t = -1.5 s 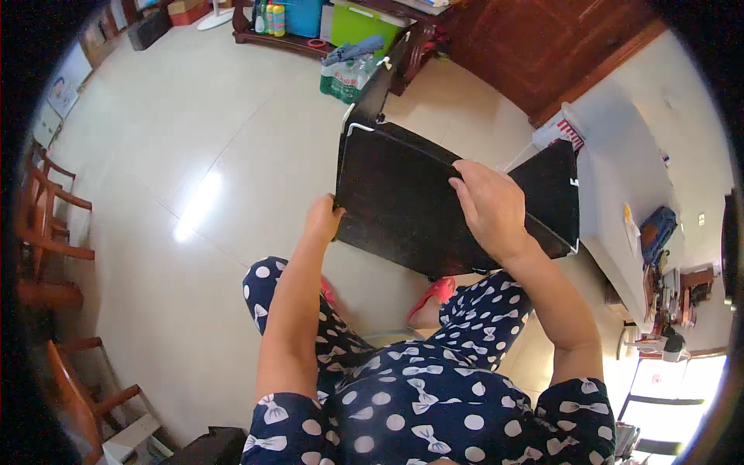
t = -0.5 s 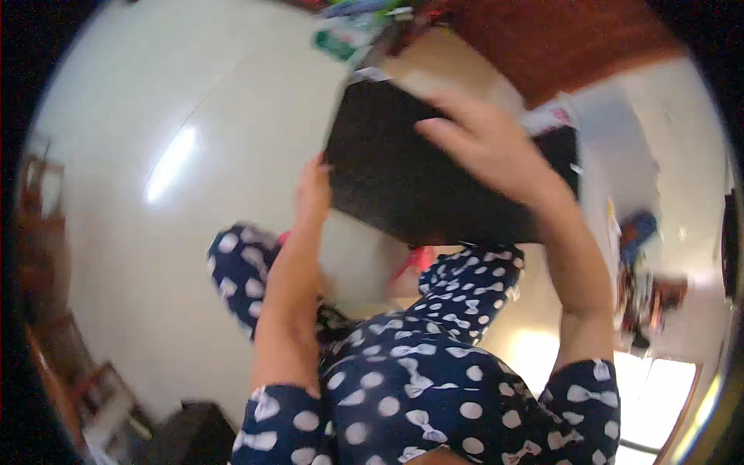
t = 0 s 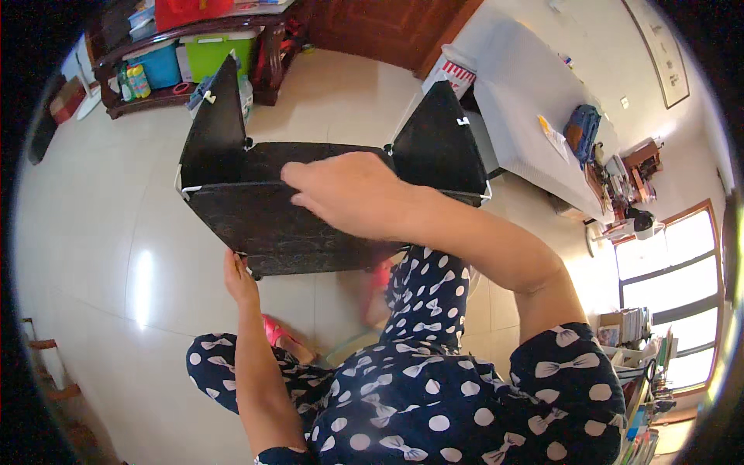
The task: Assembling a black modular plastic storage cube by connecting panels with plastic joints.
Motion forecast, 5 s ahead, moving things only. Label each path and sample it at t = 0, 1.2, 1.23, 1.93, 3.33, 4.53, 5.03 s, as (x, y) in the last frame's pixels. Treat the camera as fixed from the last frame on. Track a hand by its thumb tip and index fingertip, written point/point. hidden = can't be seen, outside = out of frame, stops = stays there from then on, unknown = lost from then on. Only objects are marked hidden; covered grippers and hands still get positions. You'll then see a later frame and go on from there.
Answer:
black modular storage cube frame: (325, 209) (313, 255) (316, 256) (276, 241) (330, 255) (316, 249) (313, 245)
black swirl-patterned square panel: (442, 145) (436, 182) (436, 180) (371, 136) (343, 164) (293, 141) (286, 133)
large black rectangular panel: (291, 221) (295, 234) (297, 231) (257, 187) (237, 167) hidden hidden
black swirl-patterned square panel: (217, 128) (230, 151) (234, 151) hidden hidden hidden hidden
left hand: (237, 257)/(234, 248) (220, 247)/(218, 239) (220, 246)/(214, 240) (249, 244)/(225, 228) (273, 262)/(254, 257) (205, 243)/(199, 237) (194, 229)/(186, 226)
right hand: (297, 199)/(306, 185) (402, 262)/(405, 240) (399, 255)/(404, 235) (343, 36)/(357, 50) (256, 40)/(278, 32) unknown

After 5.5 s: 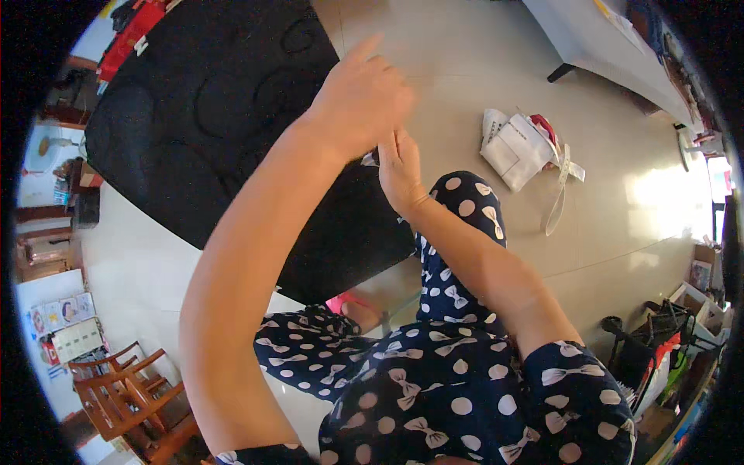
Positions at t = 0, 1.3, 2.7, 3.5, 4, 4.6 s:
black modular storage cube frame: (331, 232) (346, 233) (336, 183) (281, 222) stops
black swirl-patterned square panel: (203, 116) (220, 207) (166, 265) (153, 332) (235, 417) (300, 459)
large black rectangular panel: hidden hidden (203, 74) (207, 187) (224, 264) hidden
left hand: (389, 109)/(388, 99) (352, 133)/(342, 135) unknown
right hand: (381, 125)/(370, 133) (357, 93)/(351, 120) (378, 105)/(378, 120) (320, 213)/(313, 217) (344, 275)/(350, 275) (297, 416)/(259, 419)

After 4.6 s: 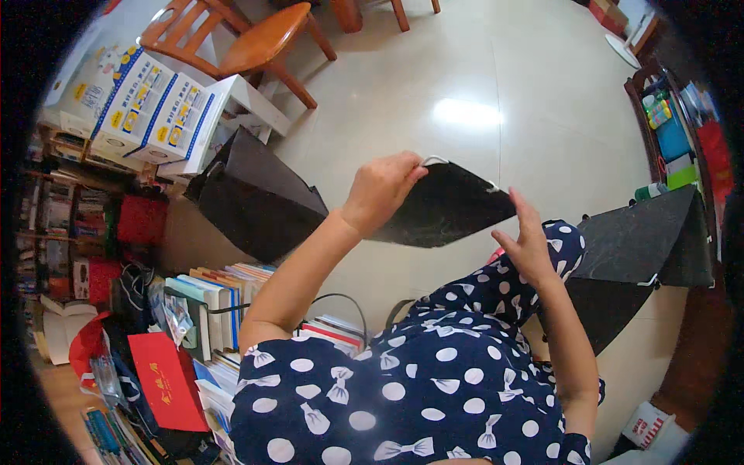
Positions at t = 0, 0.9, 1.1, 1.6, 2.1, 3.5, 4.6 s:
black swirl-patterned square panel: (442, 207) (454, 168) (474, 159) (438, 130) (350, 149) (327, 211) (377, 218)
dark bag with cut-out handles: (256, 198) (262, 201) (268, 199) (274, 197) (356, 246) (343, 286) (363, 229)
left hand: (425, 171)/(415, 167) (237, 168)/(223, 160) (247, 172)/(240, 159) (283, 201)/(291, 182) (363, 266)/(368, 242) (337, 311)/(347, 310) (378, 271)/(382, 271)
right hand: (502, 231)/(517, 187) (516, 192)/(513, 186) (537, 187)/(534, 179) (516, 155)/(512, 147) (430, 171)/(423, 169) (368, 230)/(363, 225) (455, 224)/(452, 212)

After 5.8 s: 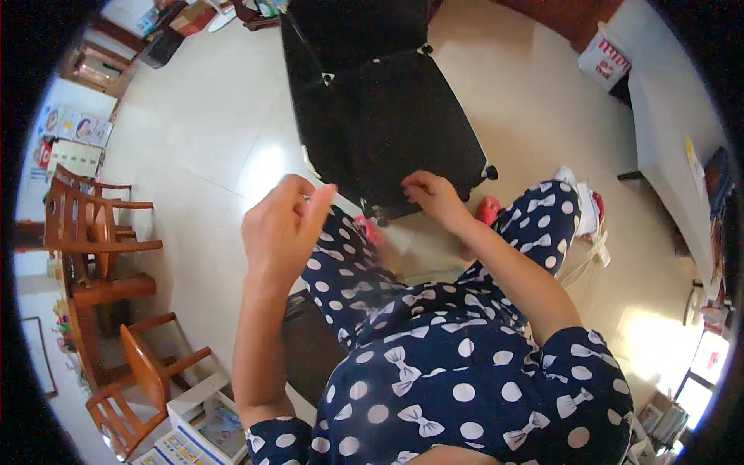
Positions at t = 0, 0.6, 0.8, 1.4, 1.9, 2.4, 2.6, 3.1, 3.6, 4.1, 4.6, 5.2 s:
black modular storage cube frame: (401, 128) (412, 135) (415, 136) (448, 128) (477, 115) (429, 180) (437, 183) (430, 159) (281, 260) stops
large black rectangular panel: (316, 128) (305, 127) (316, 138) (346, 109) (376, 101) (445, 96) (453, 68) (411, 12) (293, 132) (251, 199) (234, 208) (184, 236)
black swirl-patterned square panel: (355, 29) (361, 26) (357, 26) (374, 22) stops
dark bag with cut-out handles: (308, 343) (308, 343) (308, 343) (308, 343) (308, 343) (308, 343) (308, 343) (308, 343) (318, 357) (325, 345) (309, 350) (232, 309)
left hand: (317, 196)/(303, 196) (374, 204)/(360, 218) (395, 209)/(380, 214) (423, 202)/(402, 217) (450, 207)/(442, 202) (364, 154)/(351, 139) (368, 138)/(367, 122) (357, 150)/(352, 139) (282, 308)/(281, 307) (303, 316)/(291, 305) (281, 353)/(277, 354) (240, 379)/(242, 374)
right hand: (409, 189)/(407, 185) (412, 179)/(425, 190) (412, 184)/(427, 198) (443, 181)/(464, 190) (438, 183)/(449, 164) (527, 167)/(528, 166) (544, 141)/(547, 135) unknown

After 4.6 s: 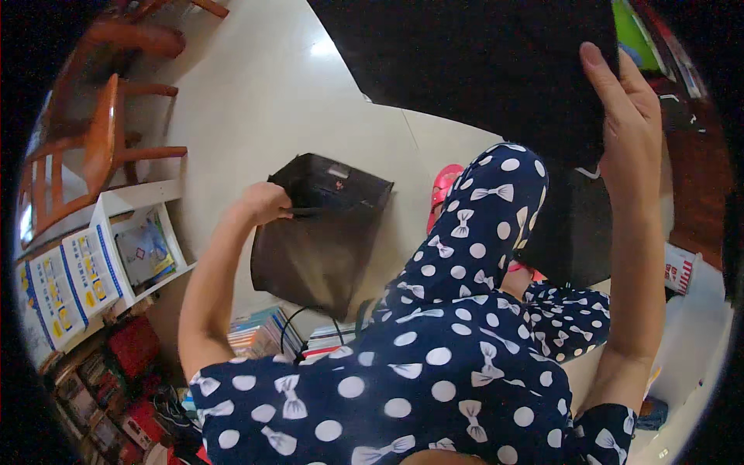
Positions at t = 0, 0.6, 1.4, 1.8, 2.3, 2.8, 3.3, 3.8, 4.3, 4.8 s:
black modular storage cube frame: (575, 227) (575, 227) (575, 227) (575, 227) (575, 227) (575, 227) (623, 213) (658, 259) (669, 290) (641, 240)
large black rectangular panel: (477, 64) (441, 19) (299, 108) (298, 107) hidden hidden hidden hidden hidden hidden
black swirl-patterned square panel: (655, 112) (655, 112) (655, 112) (655, 112) (655, 112) (655, 112) (655, 112) (654, 150) (647, 213) (616, 211)
dark bag with cut-out handles: (320, 232) (306, 139) (294, 155) (273, 164) (263, 219) (322, 254) (364, 224) stops
left hand: (290, 215)/(283, 212) (251, 230)/(257, 223) (268, 243)/(278, 237) (258, 259)/(268, 251) (203, 271)/(204, 272) (293, 229)/(295, 224) (582, 81)/(579, 48) (630, 136)/(611, 124) (633, 272)/(620, 258) (544, 239)/(538, 246)
right hand: (591, 54)/(572, 38) (660, 64)/(636, 27) (321, 110)/(338, 100) (353, 114)/(347, 82) (358, 169)/(357, 151) (553, 239)/(572, 223) (558, 256)/(542, 252) (603, 261)/(598, 259) (571, 241)/(570, 236) (583, 265)/(575, 269)

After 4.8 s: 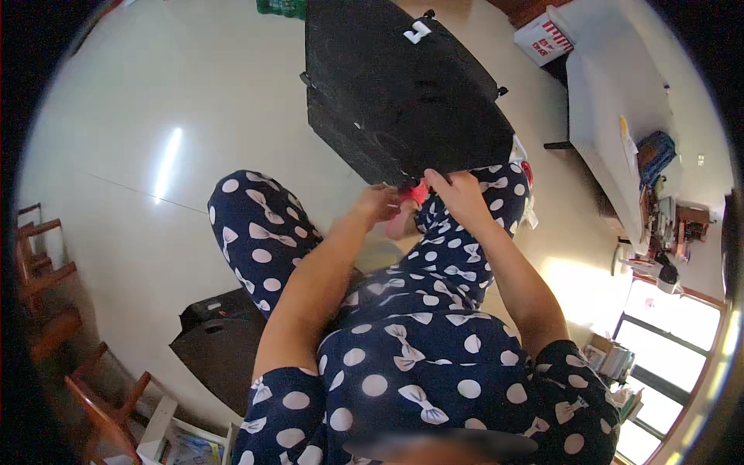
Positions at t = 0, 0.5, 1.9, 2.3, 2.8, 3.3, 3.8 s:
black modular storage cube frame: (372, 128) (351, 133) (412, 79) (415, 71) (420, 78) (382, 74) (422, 100)
black swirl-patterned square panel: (413, 87) (409, 91) (480, 86) (427, 103) (403, 87) (431, 31) (412, 40)
left hand: (392, 179)/(399, 187) (421, 180)/(409, 199) (518, 182)/(524, 173) (468, 174)/(467, 166) (445, 165)/(444, 161) (479, 101)/(471, 83) (477, 60)/(472, 50)
right hand: (428, 175)/(433, 181) (411, 169)/(423, 175) (427, 159)/(411, 167) (445, 158)/(433, 163) (443, 160)/(437, 167) (440, 146)/(427, 151) (402, 153)/(420, 126)

